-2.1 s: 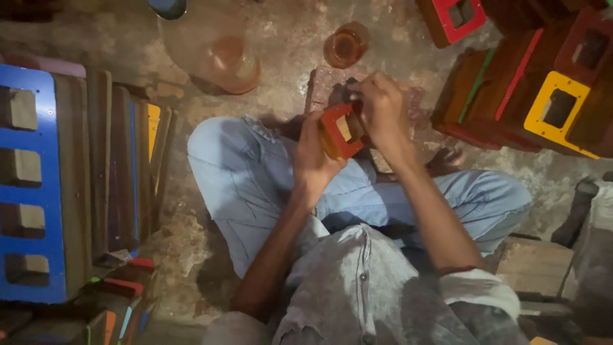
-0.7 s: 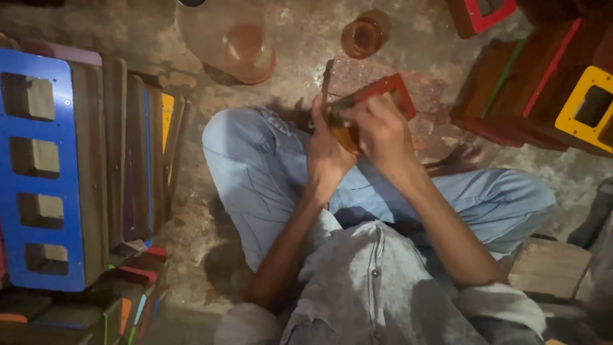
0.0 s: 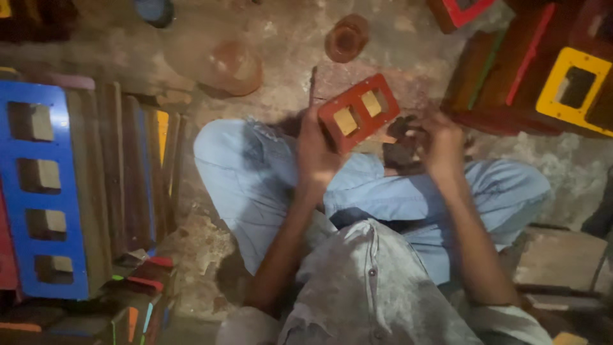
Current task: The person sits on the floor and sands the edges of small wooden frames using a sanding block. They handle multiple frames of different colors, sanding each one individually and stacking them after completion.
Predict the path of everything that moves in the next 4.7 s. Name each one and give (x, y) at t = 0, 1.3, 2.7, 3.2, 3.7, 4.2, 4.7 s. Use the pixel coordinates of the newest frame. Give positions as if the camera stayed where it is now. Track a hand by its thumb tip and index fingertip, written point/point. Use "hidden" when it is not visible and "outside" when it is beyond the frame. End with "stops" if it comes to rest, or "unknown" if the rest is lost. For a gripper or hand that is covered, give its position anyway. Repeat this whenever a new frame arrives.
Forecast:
dark red two-hole wooden frame: (358, 112) (380, 72) (598, 49) (605, 62) stops
bright red two-hole wooden frame: hidden hidden hidden hidden outside outside (374, 79)
small dark sanding block: (410, 129) (394, 125) hidden (370, 118) (363, 116) (369, 115) (404, 108)
left hand: (351, 142)/(323, 106) (379, 78)/(380, 73) (571, 62)/(603, 33) outside unknown
right hand: (423, 134)/(414, 120) (399, 128)/(396, 118) (373, 125)/(378, 106) (375, 126)/(370, 116) (367, 125)/(358, 116) (376, 118)/(365, 107) (409, 114)/(406, 101)

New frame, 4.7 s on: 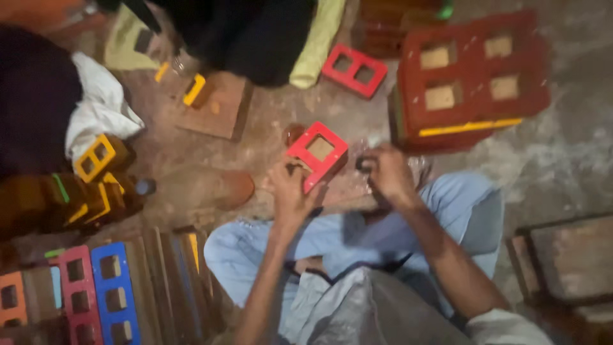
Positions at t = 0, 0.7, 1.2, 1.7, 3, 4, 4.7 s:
bright red two-hole wooden frame: (314, 158) (329, 172) (330, 169) stops
small dark sanding block: (364, 164) (359, 160) (357, 162) (360, 155) (298, 172) (327, 151) (340, 173)
left hand: (324, 180)/(307, 168) (317, 196)/(307, 182) (330, 197)/(301, 176) (334, 197)/(298, 172) (338, 199)/(284, 170) (343, 192)/(304, 166) (339, 195)/(304, 171)
right hand: (370, 167)/(363, 159) (373, 165)/(360, 154) (359, 175)/(356, 163) (372, 164)/(356, 153) (313, 172)/(301, 171) (336, 145)/(328, 144) (355, 182)/(340, 170)

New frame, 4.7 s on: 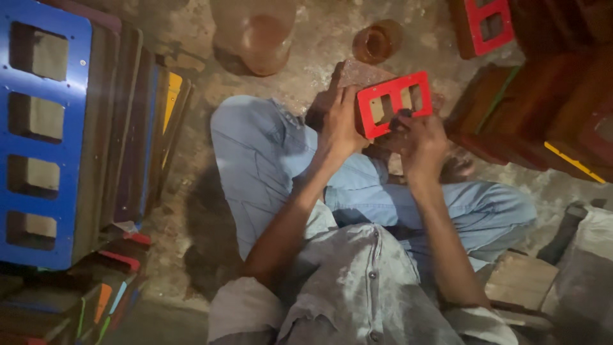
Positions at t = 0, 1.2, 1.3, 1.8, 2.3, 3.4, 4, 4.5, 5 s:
bright red two-hole wooden frame: (395, 104) (389, 105) (385, 103) (390, 102) (372, 103) outside outside outside outside
yellow two-hole wooden frame: hidden hidden hidden hidden (608, 10) (608, 10) (608, 10) (608, 10) (548, 22)
small dark sanding block: (402, 118) (439, 116) (431, 135) (401, 136) (394, 135) (380, 128) (379, 127) (389, 131) (388, 129)
left hand: (375, 136)/(360, 87) (361, 129)/(356, 88) (356, 125)/(350, 89) (380, 115)/(400, 96) (360, 103)/(359, 100) outside unknown
right hand: (410, 137)/(407, 116) (440, 130)/(443, 114) (433, 146)/(435, 129) (413, 146)/(410, 130) (398, 139)/(395, 131) (382, 135)/(379, 119) (385, 135)/(381, 126) (394, 143)/(388, 131) (386, 141)/(388, 128)

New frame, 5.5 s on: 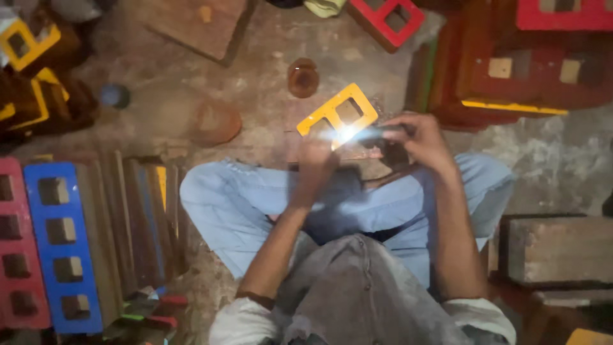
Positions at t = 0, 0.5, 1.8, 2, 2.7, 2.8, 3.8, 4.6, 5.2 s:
yellow two-hole wooden frame: (337, 118) (322, 129) (303, 134) (300, 134) (296, 133) (298, 134) (304, 133) stops
small dark sanding block: (376, 134) (390, 116) (352, 136) (349, 142) (312, 144) (324, 157) (341, 110) (364, 137) (350, 138)
left hand: (342, 150)/(334, 146) (333, 160)/(308, 120) (333, 162)/(300, 130) (333, 156)/(295, 128) (326, 162)/(282, 128) (326, 162)/(285, 129) (333, 158)/(297, 131) (335, 156)/(297, 128) (334, 158)/(302, 131)
right hand: (386, 137)/(383, 126) (394, 121)/(394, 111) (367, 147)/(352, 140) (370, 153)/(349, 143) (329, 155)/(310, 146) (343, 170)/(324, 159) (352, 116)/(344, 104) (379, 147)/(366, 136) (361, 148)/(349, 135)

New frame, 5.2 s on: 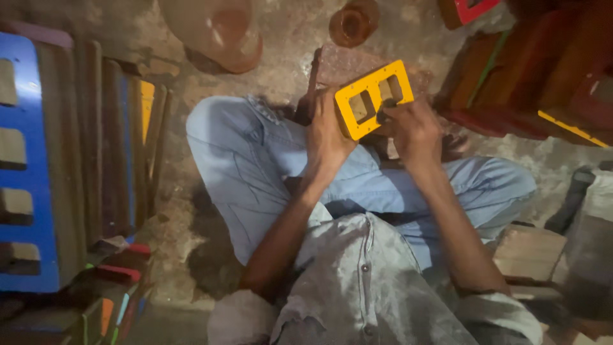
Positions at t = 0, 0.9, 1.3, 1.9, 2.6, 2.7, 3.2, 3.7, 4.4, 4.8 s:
yellow two-hole wooden frame: (374, 99) (373, 99) (371, 104) (376, 98) (373, 103) (373, 100) (376, 97) (359, 95) (602, 77) outside
small dark sanding block: (386, 111) (397, 103) (369, 70) (379, 122) (373, 68) (395, 68) (408, 120) (388, 121) (375, 114) (376, 112)
left hand: (360, 128)/(337, 88) (357, 129)/(332, 87) (361, 127)/(333, 84) (364, 122)/(330, 79) (366, 124)/(327, 81) (364, 129)/(328, 82) (360, 137)/(339, 83) (351, 95)/(350, 94) (541, 83)/(554, 79) (595, 121)/(592, 115)
right hand: (393, 125)/(389, 108) (410, 119)/(404, 101) (377, 88)/(370, 71) (394, 139)/(380, 125) (382, 84)/(376, 65) (406, 74)/(400, 58) (427, 127)/(421, 112) (393, 122)/(392, 114) (375, 119)/(370, 111) (370, 121)/(373, 105)

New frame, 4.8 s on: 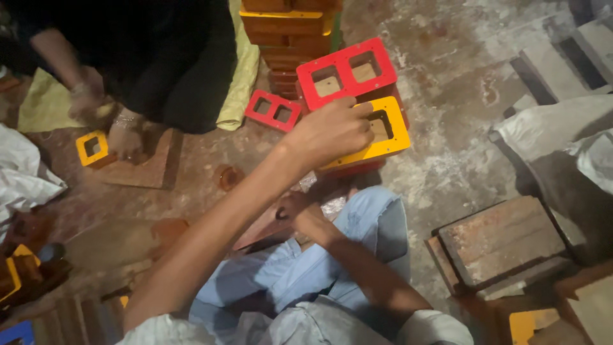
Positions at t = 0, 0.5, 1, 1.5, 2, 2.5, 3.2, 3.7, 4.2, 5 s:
yellow two-hole wooden frame: (362, 134) (361, 125) (363, 124) (368, 119) stops
bright red two-hole wooden frame: (273, 109) (273, 109) (273, 109) (273, 109) (273, 109) (275, 110) (275, 121) (283, 181) (280, 195) (285, 193)
small dark sanding block: (283, 213) (278, 214) (279, 214) (280, 213) (281, 213) (278, 218) (283, 219) (284, 217) (297, 190) (295, 200)
left hand: (355, 142)/(351, 140) (354, 130)/(352, 129) (356, 133)/(353, 132) (361, 127)/(357, 127) (360, 128)/(362, 125) (273, 107)/(268, 96) (289, 135)/(287, 122) (259, 210)/(262, 208) (277, 235)/(243, 211) (278, 227)/(244, 208)
right hand: (282, 222)/(277, 210) (283, 220)/(275, 207) (280, 220)/(277, 210) (280, 222)/(275, 206) (280, 220)/(274, 206) (286, 220)/(275, 212) (295, 224)/(281, 221) (297, 221)/(290, 218) (306, 192)/(301, 185) (304, 197)/(295, 192)

